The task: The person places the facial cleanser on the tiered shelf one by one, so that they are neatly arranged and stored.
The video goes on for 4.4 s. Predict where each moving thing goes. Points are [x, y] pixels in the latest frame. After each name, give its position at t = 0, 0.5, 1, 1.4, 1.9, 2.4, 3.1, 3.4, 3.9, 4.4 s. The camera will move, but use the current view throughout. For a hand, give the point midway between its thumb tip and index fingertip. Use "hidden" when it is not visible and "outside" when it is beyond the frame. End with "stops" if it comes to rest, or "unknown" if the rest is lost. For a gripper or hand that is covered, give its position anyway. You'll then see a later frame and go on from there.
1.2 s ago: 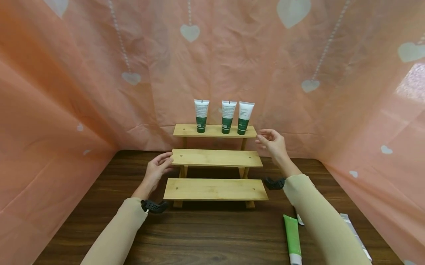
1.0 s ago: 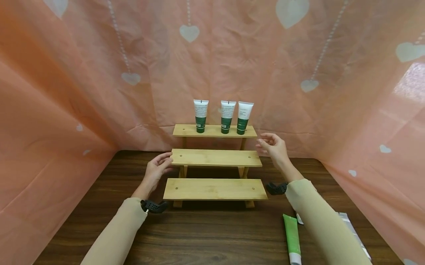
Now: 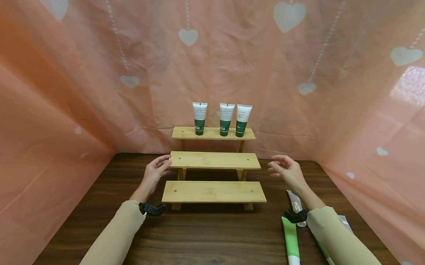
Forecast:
gray facial cleanser tube: [296, 204] [296, 204] [296, 204] [296, 204] [296, 204] [296, 207] [290, 204] [290, 201] [290, 191] [290, 183]
right hand: [275, 161] [286, 174] [300, 187] [305, 197] [304, 201] [299, 200] [295, 199] [295, 197] [296, 185] [295, 178]

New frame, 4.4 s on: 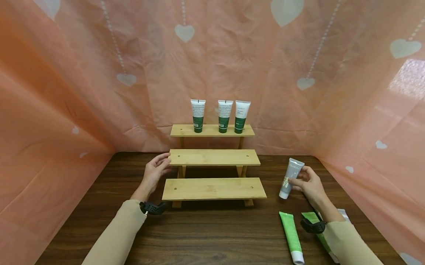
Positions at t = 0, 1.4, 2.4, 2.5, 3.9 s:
gray facial cleanser tube: [290, 178] [279, 165] [252, 156] [247, 155] hidden
right hand: [295, 174] [287, 159] [260, 148] [255, 146] unknown

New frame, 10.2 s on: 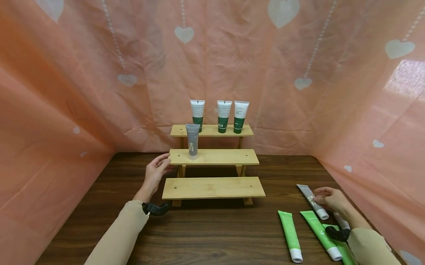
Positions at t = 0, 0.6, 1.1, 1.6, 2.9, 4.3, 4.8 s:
gray facial cleanser tube: [313, 202] [311, 201] [311, 195] [309, 192] [289, 176] [259, 161] [247, 156]
right hand: [318, 196] [314, 196] [315, 194] [313, 188] [292, 171] [264, 158] [252, 153]

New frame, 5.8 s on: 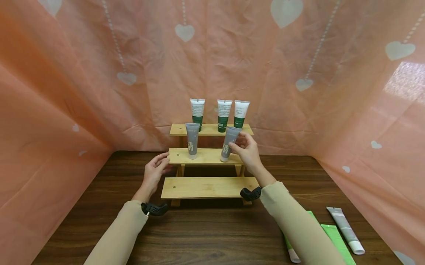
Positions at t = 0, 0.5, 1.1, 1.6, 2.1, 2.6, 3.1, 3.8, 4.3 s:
gray facial cleanser tube: [230, 144] [222, 141] stops
right hand: [235, 139] [229, 135] [228, 139] [238, 147] [248, 153] [257, 161] [270, 169] [292, 177] [308, 183]

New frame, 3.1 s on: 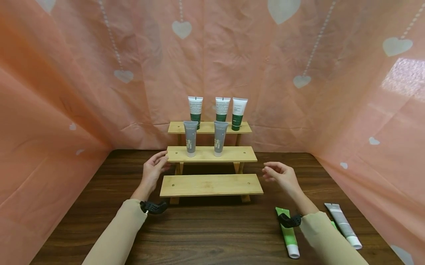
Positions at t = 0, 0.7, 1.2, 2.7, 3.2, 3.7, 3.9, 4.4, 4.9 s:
gray facial cleanser tube: [343, 225] [343, 225] [343, 225] [343, 225] [341, 221] [340, 217] [339, 215] [337, 203] [323, 193]
right hand: [269, 166] [290, 175] [306, 180] unknown

